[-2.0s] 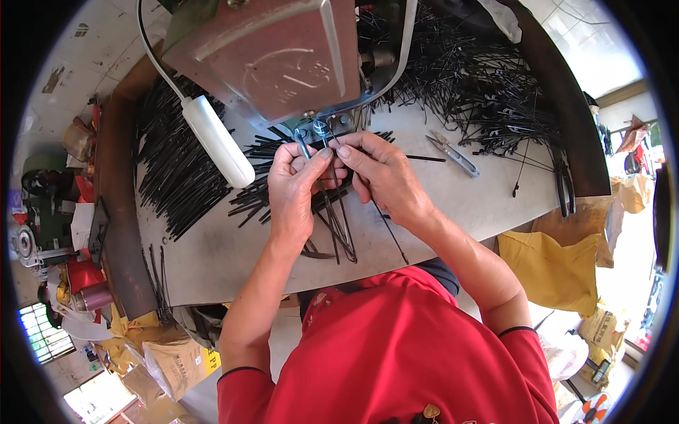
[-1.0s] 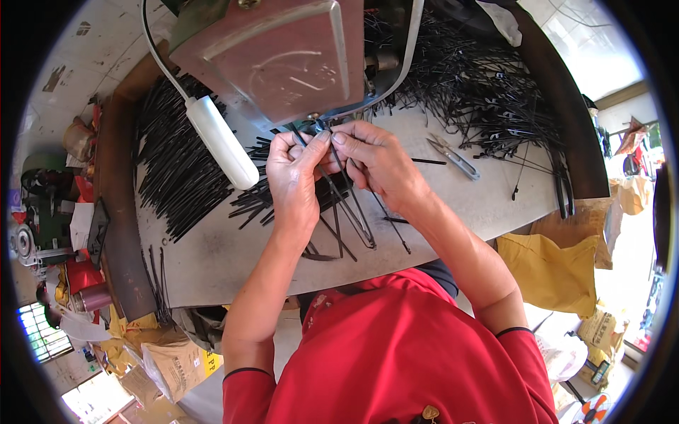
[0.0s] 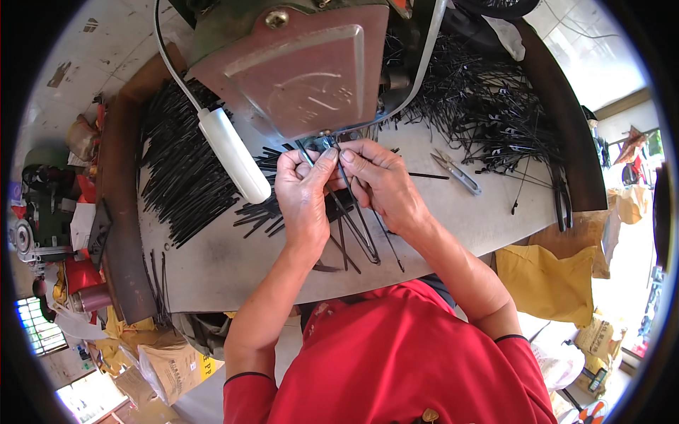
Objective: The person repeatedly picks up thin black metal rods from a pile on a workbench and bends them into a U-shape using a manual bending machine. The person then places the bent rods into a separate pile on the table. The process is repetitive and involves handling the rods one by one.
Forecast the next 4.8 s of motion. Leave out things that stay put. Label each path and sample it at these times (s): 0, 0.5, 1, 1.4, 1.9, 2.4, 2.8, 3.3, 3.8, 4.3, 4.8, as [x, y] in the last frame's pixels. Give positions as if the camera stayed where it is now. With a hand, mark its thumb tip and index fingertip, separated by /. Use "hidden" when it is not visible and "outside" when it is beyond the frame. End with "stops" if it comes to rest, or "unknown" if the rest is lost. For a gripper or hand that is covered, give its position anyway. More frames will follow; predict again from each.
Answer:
hinged black rib assembly: [351, 214] [353, 214] [339, 220] [314, 235] [169, 289] [169, 289] [169, 289] [169, 289] [169, 289] hidden hidden
short black rod: [403, 232] [403, 232] [403, 232] [403, 232] [403, 232] [367, 212] [368, 212] [340, 196] [332, 185] [319, 152] [321, 153]
short black wire link: hidden hidden hidden hidden hidden hidden hidden [403, 207] [383, 199] [338, 156] [340, 155]
left hand: [331, 152]/[316, 156] [335, 152]/[321, 154] [332, 147]/[315, 152] [318, 163]/[301, 167] [168, 250]/[146, 234] [387, 233]/[387, 215] [359, 229]/[366, 222] [348, 206]/[355, 192] [342, 193]/[345, 177] [320, 153]/[321, 138] [317, 156]/[323, 140]
right hand: [348, 154]/[336, 157] [352, 155]/[340, 158] [347, 152]/[342, 166] [339, 167]/[329, 176] [438, 209]/[434, 198] [401, 239]/[402, 233] [435, 130]/[443, 129] [432, 219]/[440, 218] [385, 176]/[379, 179] [349, 164]/[353, 158] [350, 163]/[352, 153]

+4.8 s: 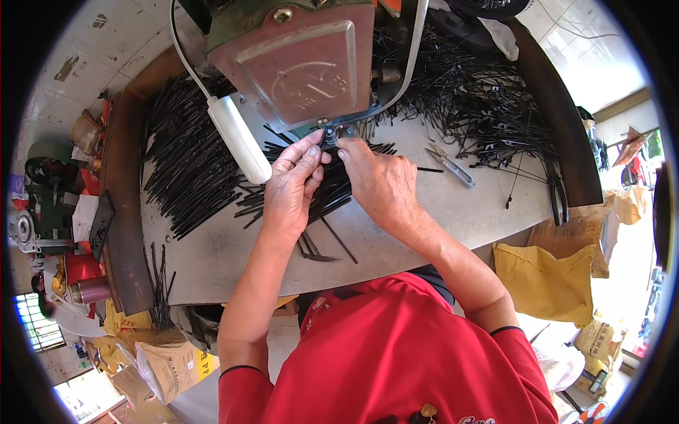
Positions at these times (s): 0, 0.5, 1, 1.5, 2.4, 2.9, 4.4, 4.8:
bundle of black rib assemblies: [159, 286] [159, 286] [159, 286] [159, 286] [159, 286] [159, 286] [159, 286] [157, 270]
short black rod: [319, 148] [324, 151] [323, 151] [320, 145] [320, 144] [320, 144] [395, 160] [396, 158]
left hand: [316, 149]/[321, 135] [321, 156]/[324, 140] [321, 155]/[324, 139] [319, 150]/[322, 135] [318, 148]/[322, 132] [315, 147]/[320, 133] [183, 287]/[158, 256] [163, 282]/[149, 273]
right hand: [347, 156]/[349, 146] [354, 163]/[350, 150] [352, 161]/[348, 149] [344, 157]/[344, 148] [345, 152]/[343, 145] [344, 152]/[343, 147] [399, 171]/[392, 162] [402, 169]/[395, 160]

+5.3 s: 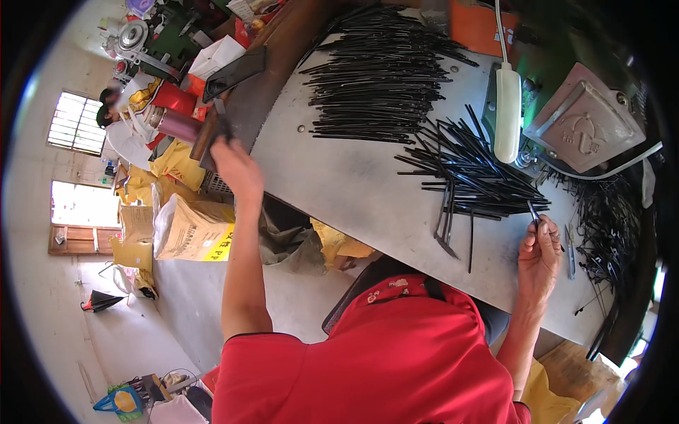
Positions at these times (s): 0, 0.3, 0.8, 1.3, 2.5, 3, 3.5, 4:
bundle of black rib assemblies: [225, 127] [247, 142] [271, 125] [272, 135] stops
short black rod: [535, 216] [535, 216] [559, 232] hidden [523, 194] stops
black channel rib: hidden hidden hidden [395, 138] [505, 160] stops
left hand: [235, 139]/[227, 136] [245, 121]/[244, 128] [275, 137]/[262, 125] [390, 142]/[393, 136] [509, 162]/[509, 147] stops
right hand: [546, 228]/[544, 218] [546, 229]/[545, 219] [570, 244]/[574, 239] [548, 283]/[542, 224] [528, 177]/[519, 181] [531, 175]/[522, 175] stops

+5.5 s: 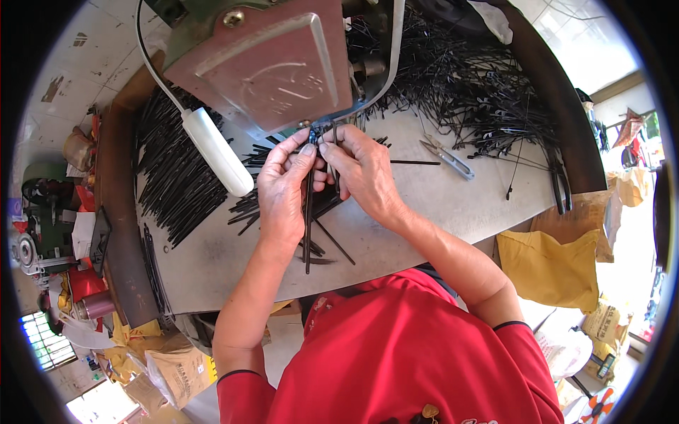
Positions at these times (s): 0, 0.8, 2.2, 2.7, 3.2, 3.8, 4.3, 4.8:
short black rod: [336, 159] [337, 155] [344, 159] [324, 167] hidden hidden hidden hidden
black channel rib: [309, 207] [318, 203] [311, 211] [321, 200] [295, 142] [296, 141] [298, 141] [304, 129]
left hand: [309, 148]/[309, 135] [312, 149]/[312, 133] [315, 169]/[308, 157] [329, 202]/[320, 173] [266, 151]/[260, 144] [284, 144]/[277, 145] [283, 145]/[280, 146] [270, 137]/[263, 132]
right hand: [329, 145]/[327, 152] [328, 145]/[327, 149] [326, 139]/[328, 149] [322, 165]/[327, 160] [365, 117]/[358, 120] [376, 120]/[371, 123] [375, 119]/[369, 121] [370, 101]/[359, 103]

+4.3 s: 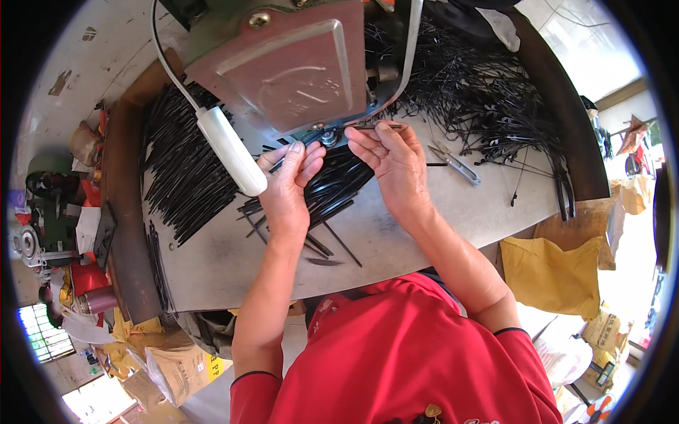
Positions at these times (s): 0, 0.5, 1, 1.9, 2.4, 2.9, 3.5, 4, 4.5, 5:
black channel rib: [310, 142] [315, 130] [288, 214] [322, 202] [323, 204] [324, 205] [346, 218] [347, 216] [345, 206] [343, 207]
thin black wire rod: hidden hidden hidden [373, 216] [373, 216] [373, 215] [380, 215] [393, 214] [387, 207] [388, 205]
left hand: [294, 145]/[292, 146] [282, 137]/[274, 132] [269, 142]/[276, 140] [322, 143]/[319, 136] [324, 145]/[321, 135] [324, 144]/[321, 135] [330, 156]/[324, 158] [337, 150]/[325, 153] [327, 142]/[318, 146] [329, 143]/[318, 146]
right hand: [386, 122]/[380, 125] [382, 105]/[371, 107] [468, 143]/[464, 133] [343, 142]/[342, 146] [342, 142]/[338, 146] [341, 139]/[336, 143] [350, 153]/[346, 160] [353, 155]/[346, 160] [347, 142]/[336, 146] [346, 141]/[336, 146]

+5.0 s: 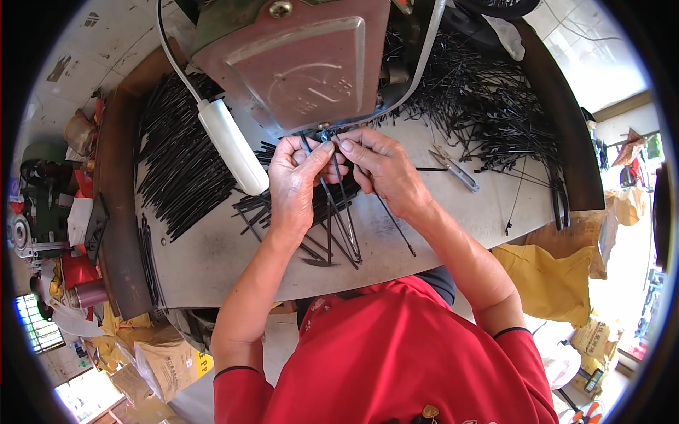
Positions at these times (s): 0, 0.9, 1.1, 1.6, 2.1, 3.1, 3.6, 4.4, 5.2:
black channel rib: [341, 209] [352, 203] [349, 204] [348, 207] [338, 207] [327, 227] [317, 234] [338, 223] [344, 226]
thin black wire rod: [386, 209] [380, 209] [373, 209] [375, 212] [365, 212] [383, 227] [373, 241] [540, 190] [540, 190]
left hand: [329, 144]/[317, 146] [331, 141]/[317, 146] [331, 145]/[319, 149] [331, 144]/[320, 146] [329, 146]/[319, 149] [321, 156]/[307, 161] [314, 177]/[304, 175] [336, 173]/[331, 170] [330, 172]/[332, 170]
right hand: [347, 143]/[336, 147] [347, 143]/[336, 150] [348, 147]/[337, 153] [349, 148]/[337, 154] [347, 155]/[335, 156] [345, 165]/[335, 169] [343, 182]/[333, 186] [495, 190]/[501, 173] [579, 211]/[587, 202]

